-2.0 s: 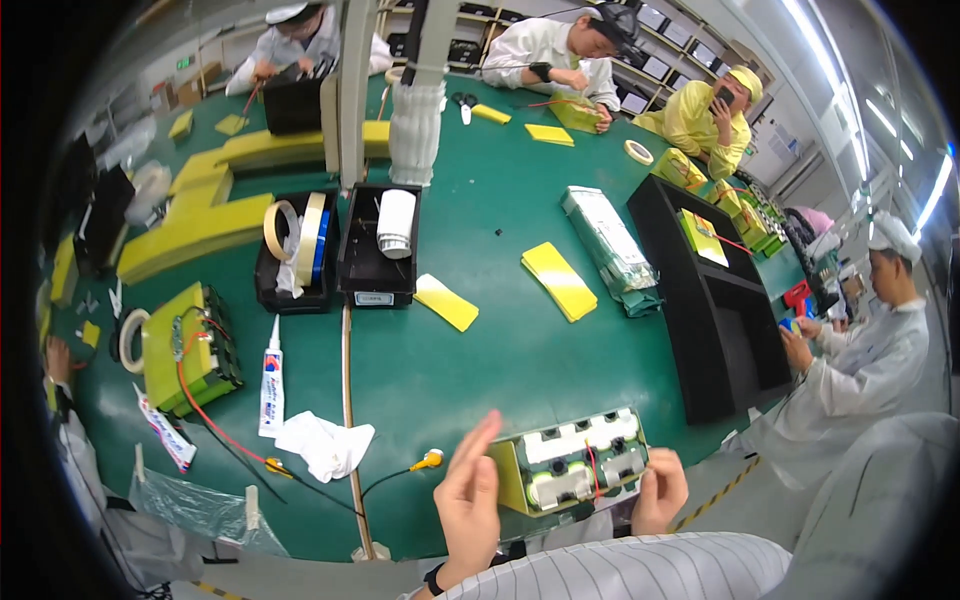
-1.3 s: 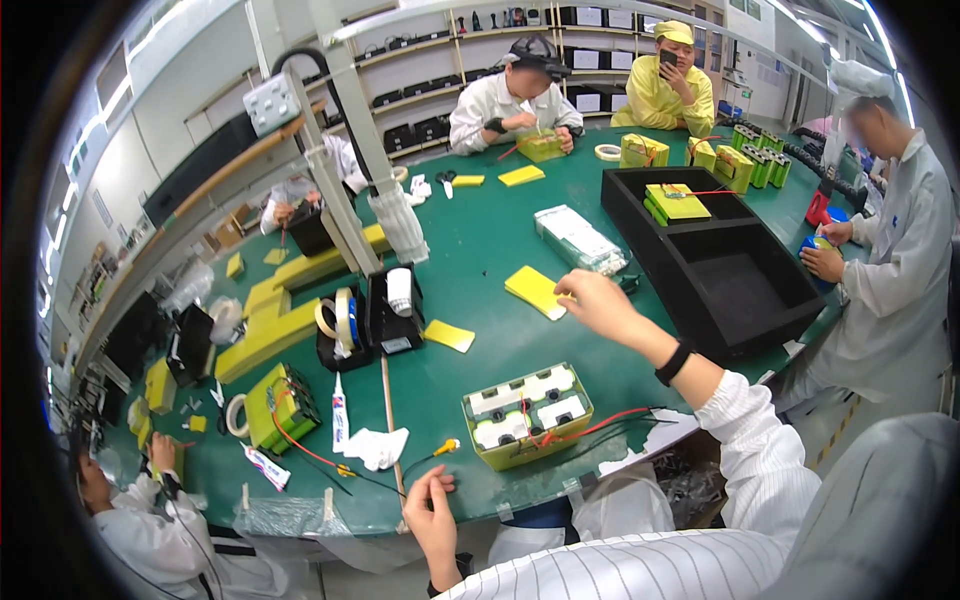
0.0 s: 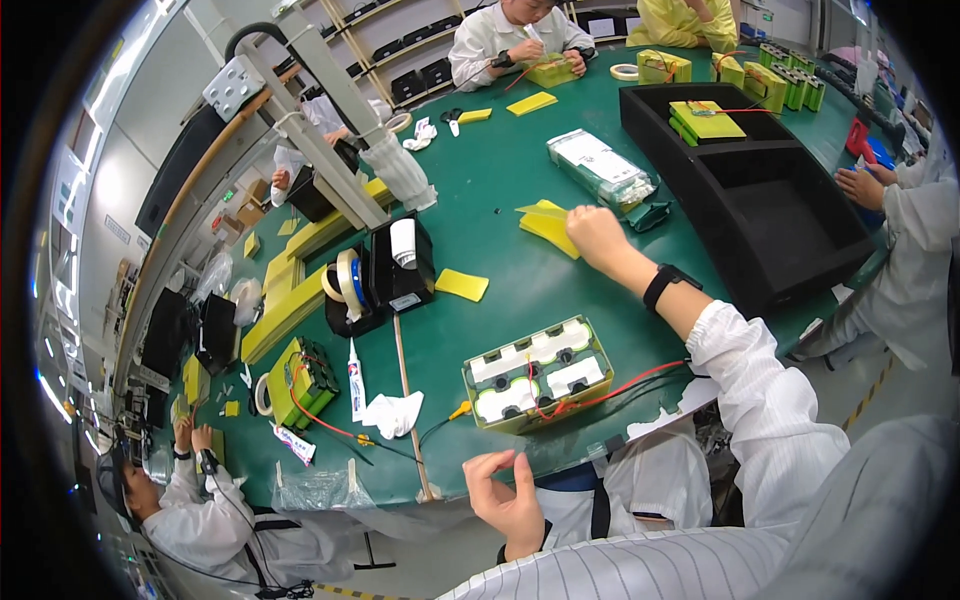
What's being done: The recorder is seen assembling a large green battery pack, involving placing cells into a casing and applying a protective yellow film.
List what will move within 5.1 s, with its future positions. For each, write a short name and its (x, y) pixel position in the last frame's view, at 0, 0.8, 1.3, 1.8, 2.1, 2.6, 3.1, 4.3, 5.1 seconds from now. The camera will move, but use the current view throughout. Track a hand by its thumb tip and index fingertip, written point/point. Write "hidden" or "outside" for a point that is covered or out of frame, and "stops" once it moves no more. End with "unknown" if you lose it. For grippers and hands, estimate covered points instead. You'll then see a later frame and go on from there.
yellow translucent insulating sheet: (549, 214) (603, 259) (616, 272) (571, 282) (554, 329) (553, 326) (548, 321) (536, 332) (533, 352)
green battery pack with wires: (537, 375) (537, 375) (535, 379) (540, 373) (534, 388) (542, 388) stops
left hand: (521, 456)/(509, 455) (563, 420)/(536, 419) (551, 424)/(547, 425) (561, 422)/(559, 426) (561, 427)/(557, 431) (561, 425)/(558, 426) (565, 425)/(562, 432) (570, 430)/(566, 435) (567, 436)/(565, 439)
right hand: (577, 228)/(579, 224) (639, 260)/(614, 250) (668, 272)/(624, 260) (636, 325)/(593, 281) (596, 366)/(572, 309) (589, 366)/(577, 291) (587, 360)/(575, 298) (581, 371)/(566, 333) (584, 393)/(563, 351)

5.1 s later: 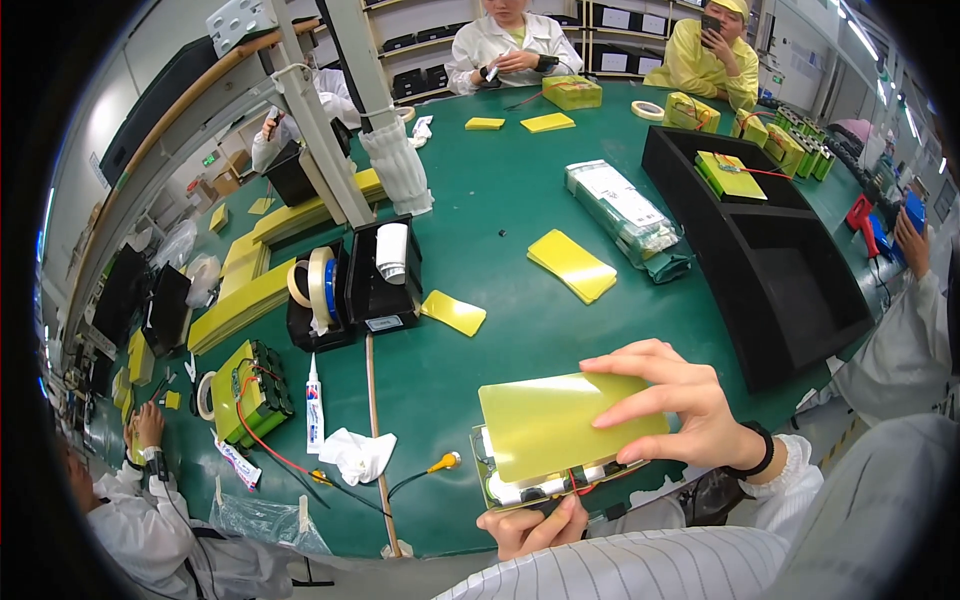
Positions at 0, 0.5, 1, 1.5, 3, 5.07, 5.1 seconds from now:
yellow translucent insulating sheet: (571, 423) (563, 448) (560, 450) (562, 451) (535, 464) (548, 441) (550, 440)
green battery pack with wires: (558, 457) (562, 458) (562, 458) (565, 456) (533, 469) (546, 446) (549, 445)
left hand: (566, 499)/(571, 507) (566, 499)/(571, 507) (568, 495)/(573, 506) (572, 498)/(578, 504) (569, 486)/(570, 460) stops
right hand: (617, 469)/(602, 422) (604, 487)/(585, 454) (600, 482)/(584, 455) (602, 485)/(583, 456) (640, 422)/(625, 394) (658, 449)/(659, 430) (665, 459)/(667, 448)

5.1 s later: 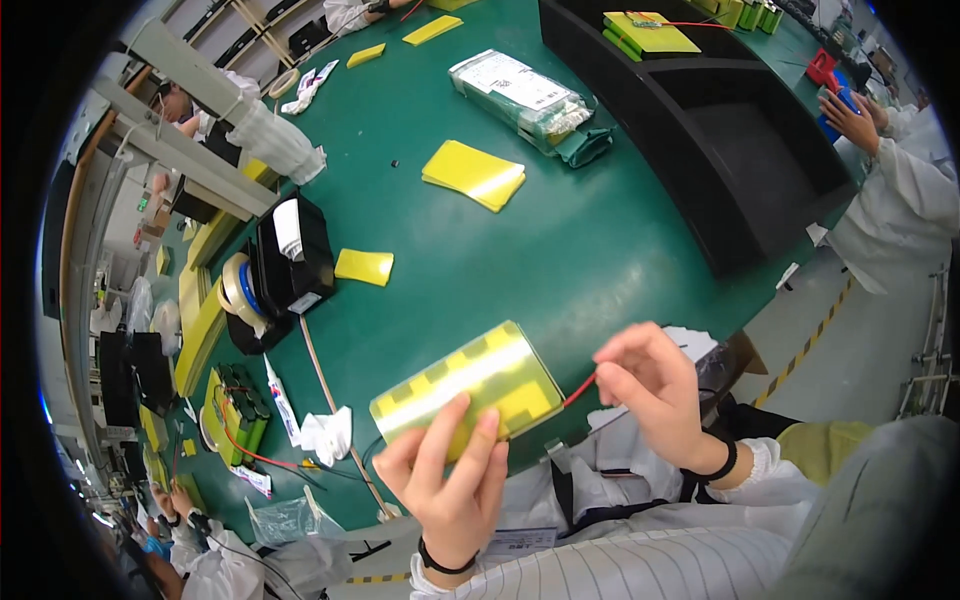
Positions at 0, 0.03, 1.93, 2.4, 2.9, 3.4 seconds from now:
yellow translucent insulating sheet: (466, 391) (467, 391) hidden (461, 382) (468, 391) (560, 432)
green battery pack with wires: (466, 397) (467, 397) hidden (462, 391) (469, 396) (556, 418)
clear tape strip: hidden hidden (561, 441) (534, 385) (459, 224) (420, 280)
right hand: (595, 378)/(593, 355) (608, 388)/(609, 374) (572, 452)/(573, 456) (659, 453)/(668, 456) (529, 340)/(483, 237) (474, 374)/(430, 284)

